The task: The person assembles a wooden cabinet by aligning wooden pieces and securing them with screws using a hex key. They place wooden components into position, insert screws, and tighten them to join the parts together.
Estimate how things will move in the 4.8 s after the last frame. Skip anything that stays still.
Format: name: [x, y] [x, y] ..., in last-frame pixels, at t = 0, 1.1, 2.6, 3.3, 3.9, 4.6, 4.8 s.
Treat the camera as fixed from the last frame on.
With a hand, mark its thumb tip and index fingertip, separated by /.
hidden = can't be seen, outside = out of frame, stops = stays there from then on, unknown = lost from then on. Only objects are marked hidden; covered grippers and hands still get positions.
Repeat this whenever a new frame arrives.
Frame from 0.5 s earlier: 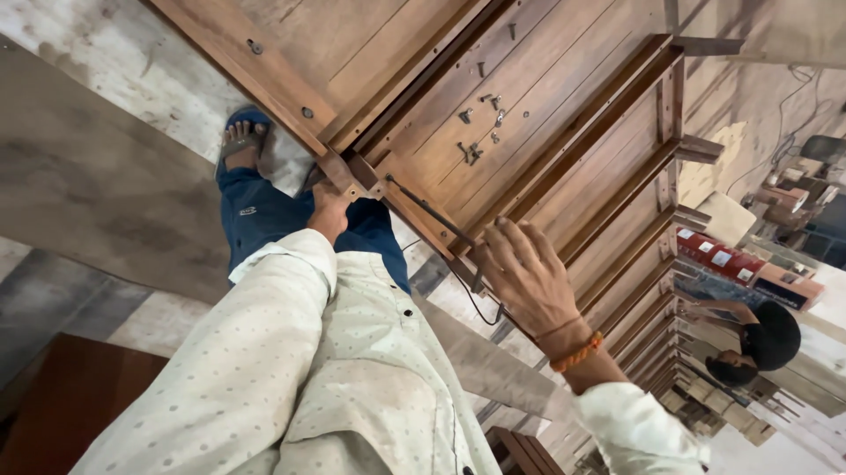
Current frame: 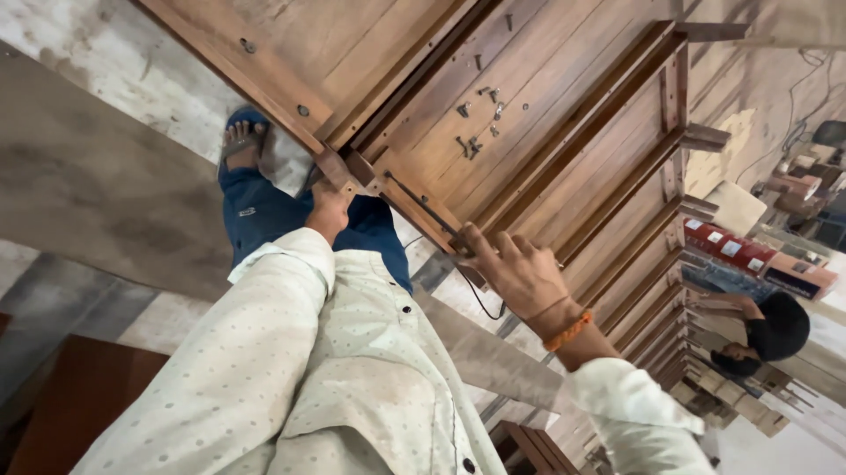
black T-handle hex key: [431, 212] [438, 205] [435, 209] [435, 205] [439, 200] [447, 201] [447, 206]
left hand: [340, 181]/[347, 170] [344, 173]/[347, 169] [351, 179]/[353, 173] [360, 175]/[350, 164] [341, 171]/[351, 164] [356, 167]/[355, 158] [357, 164]/[352, 157]
right hand: [476, 257]/[464, 225] [468, 235]/[490, 208] [457, 233]/[491, 196] [474, 235]/[461, 219] [473, 235]/[488, 219] [487, 221]/[515, 179] [495, 225]/[529, 195]

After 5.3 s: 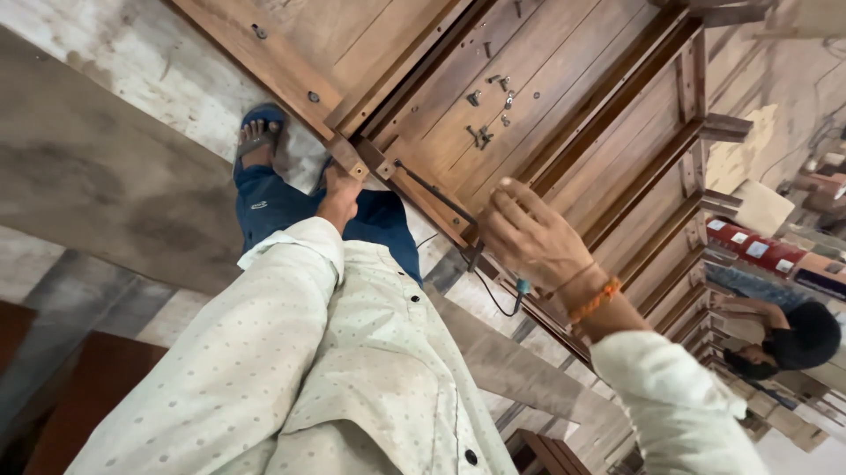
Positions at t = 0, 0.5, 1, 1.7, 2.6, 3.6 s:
black T-handle hex key: [442, 197] [442, 196] [440, 194] [430, 189] [435, 203] [344, 176]
left hand: [363, 161]/[359, 158] [366, 163]/[361, 158] [368, 166]/[361, 158] [367, 169]/[362, 164] [369, 192]/[364, 181] [393, 172]/[404, 149]
right hand: [502, 224]/[483, 210] [495, 229]/[496, 218] [463, 229]/[493, 216] [443, 239]/[426, 220] [449, 221]/[453, 201] [528, 240]/[539, 226]

